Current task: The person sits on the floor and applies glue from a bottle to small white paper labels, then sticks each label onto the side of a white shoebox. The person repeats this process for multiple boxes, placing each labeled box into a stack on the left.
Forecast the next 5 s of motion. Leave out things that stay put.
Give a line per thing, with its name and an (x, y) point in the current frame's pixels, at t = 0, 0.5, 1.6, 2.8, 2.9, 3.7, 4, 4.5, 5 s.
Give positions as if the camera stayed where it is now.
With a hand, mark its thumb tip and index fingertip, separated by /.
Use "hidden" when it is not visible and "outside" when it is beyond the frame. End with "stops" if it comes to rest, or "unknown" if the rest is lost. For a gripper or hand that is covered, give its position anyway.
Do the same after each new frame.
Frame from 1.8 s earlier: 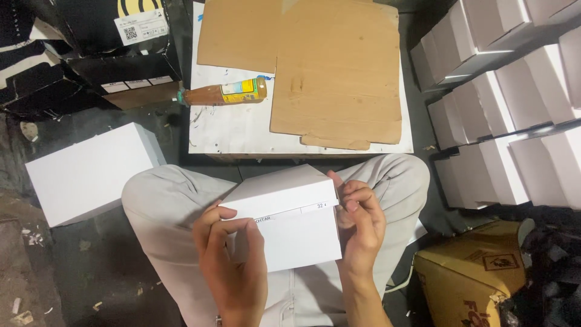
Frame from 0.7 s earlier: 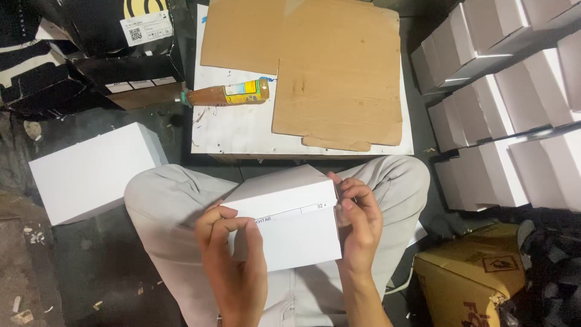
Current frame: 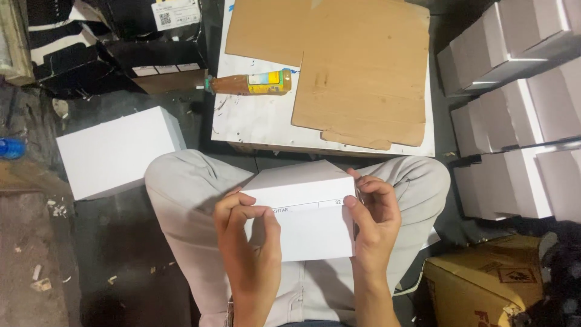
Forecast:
left hand: (265, 213)/(265, 216) (267, 214)/(265, 218) (269, 216)/(264, 218) (269, 216)/(264, 216) (268, 216)/(264, 217) (268, 216)/(264, 216) (267, 216)/(263, 216) (261, 214)/(248, 211) (267, 220)/(248, 196)

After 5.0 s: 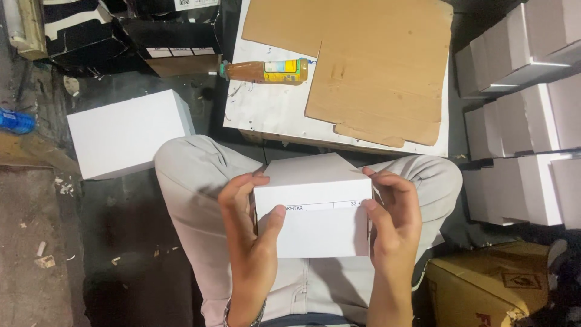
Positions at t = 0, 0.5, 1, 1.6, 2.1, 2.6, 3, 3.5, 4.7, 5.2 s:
white shoebox with label: (312, 205) (320, 210) (319, 214) (330, 215) (333, 227) (309, 216) (307, 215) (307, 215) (310, 215) (318, 211)
left hand: (281, 210)/(263, 185) (277, 222)/(267, 196) (291, 237)/(280, 209) (284, 228)/(290, 211) (255, 236)/(263, 225) (208, 212)/(230, 230) (202, 230)/(222, 249) (236, 243)/(239, 250) (248, 196)/(237, 183) (272, 202)/(280, 175)
right hand: (368, 202)/(379, 183) (337, 214)/(372, 175) (318, 223)/(364, 170) (349, 217)/(373, 174) (392, 225)/(390, 203) (352, 201)/(356, 182) (351, 197)/(356, 177) (350, 196)/(354, 177) (353, 190)/(359, 169) (315, 213)/(357, 155)

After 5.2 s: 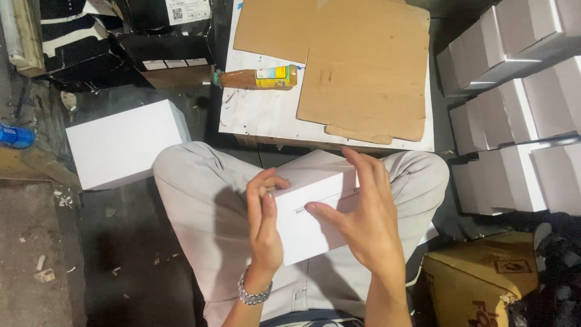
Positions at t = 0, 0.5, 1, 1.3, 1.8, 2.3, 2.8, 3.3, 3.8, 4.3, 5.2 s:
white shoebox with label: (311, 204) (320, 206) (315, 206) (315, 209) (315, 207) (315, 205) (315, 205) (323, 232) (263, 222) (85, 139) (109, 128)
left hand: (267, 197)/(274, 173) (266, 197)/(270, 176) (267, 200)/(273, 180) (257, 195)/(261, 177) (256, 193)/(263, 202) (241, 186)/(264, 207) (250, 189)/(271, 205) (251, 203)/(262, 213) (213, 237)/(236, 220) (37, 172)/(83, 164) (283, 200)/(289, 187)
right hand: (309, 206)/(345, 150) (356, 187)/(361, 157) (322, 203)/(349, 155) (376, 179)/(374, 159) (368, 182)/(374, 154) (331, 198)/(352, 157) (325, 210)/(368, 155) (374, 215)/(362, 205) (308, 220)/(302, 173) (289, 193)/(285, 186) (284, 184)/(289, 149)

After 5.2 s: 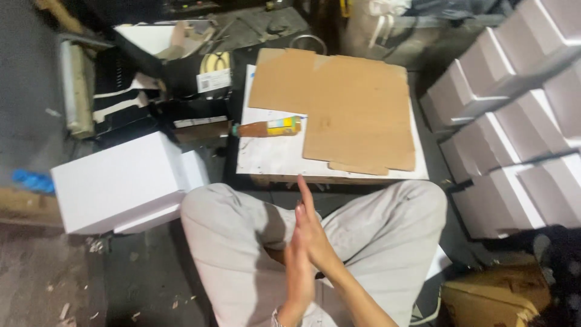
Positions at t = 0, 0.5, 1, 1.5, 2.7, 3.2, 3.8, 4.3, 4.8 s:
glue bottle with yellow label: (269, 128) (269, 128) (269, 128) (269, 128) (269, 128) (269, 128) (269, 128) (269, 128) (336, 122)
left hand: (297, 226)/(302, 216) (316, 216)/(319, 210) (328, 218)/(331, 232) (335, 233)/(338, 236) (320, 234)/(324, 239) (277, 224)/(278, 226) (280, 227)/(280, 226) (287, 227)/(296, 234) (320, 196)/(316, 202)
right hand: (298, 209)/(299, 181) (332, 241)/(321, 217) (383, 242)/(374, 245) (417, 245)/(410, 240) (432, 175)/(426, 170) unknown

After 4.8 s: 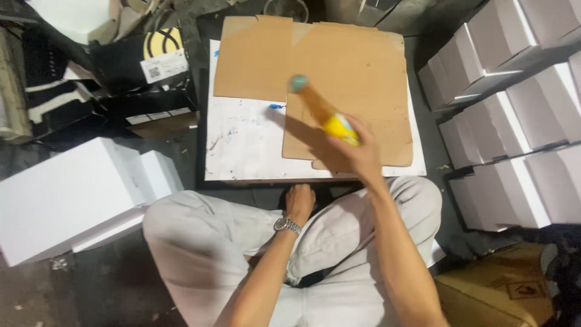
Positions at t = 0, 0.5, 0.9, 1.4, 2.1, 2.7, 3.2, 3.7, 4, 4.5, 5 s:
glue bottle with yellow label: (327, 114) (386, 107) (400, 111) (383, 111) (394, 113) (403, 117) (427, 129) (348, 98) (331, 111) (328, 108) (343, 103)
narrow white paper label: hidden hidden hidden hidden (324, 119) (324, 137) (319, 137) (313, 134) stops
left hand: (312, 190)/(308, 196) (313, 188)/(310, 196) (310, 187)/(308, 193) (308, 185)/(302, 188) (298, 137)/(307, 142) (302, 136)/(300, 136) (305, 159)/(303, 144) (307, 158)/(300, 142) (304, 160)/(298, 148) (304, 156)/(298, 151) (302, 156)/(299, 147)
right hand: (325, 139)/(337, 115) (403, 132)/(405, 121) (417, 138)/(407, 131) (409, 139)/(406, 133) (416, 140)/(405, 133) (421, 142)/(419, 136) (461, 129)/(438, 124) (320, 108)/(340, 81) (306, 119)/(316, 99) (309, 111)/(314, 96) (328, 111)/(332, 92)

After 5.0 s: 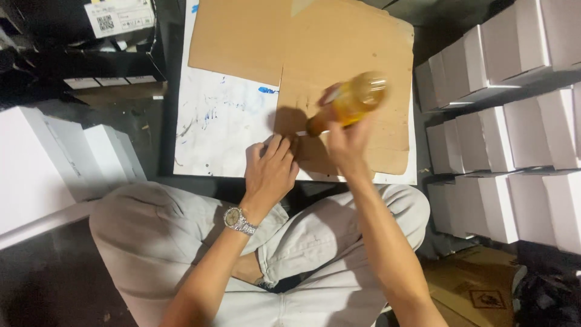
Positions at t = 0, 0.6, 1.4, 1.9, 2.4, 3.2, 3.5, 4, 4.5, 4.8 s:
glue bottle with yellow label: (348, 104) (382, 101) (350, 108) (360, 114) (353, 112) (381, 108) (389, 105) (336, 111) (400, 101) (380, 111)
narrow white paper label: (307, 134) (310, 133) (313, 135) (314, 135) (312, 136) (316, 136) (316, 136) (312, 135) (318, 134) (318, 136)
right hand: (334, 113)/(344, 93) (354, 99)/(375, 82) (337, 113)/(355, 92) (348, 109)/(357, 99) (338, 112)/(344, 100) (359, 106)/(370, 96) (376, 113)/(389, 99) (327, 112)/(335, 98) (374, 103)/(398, 82) (361, 113)/(368, 99)

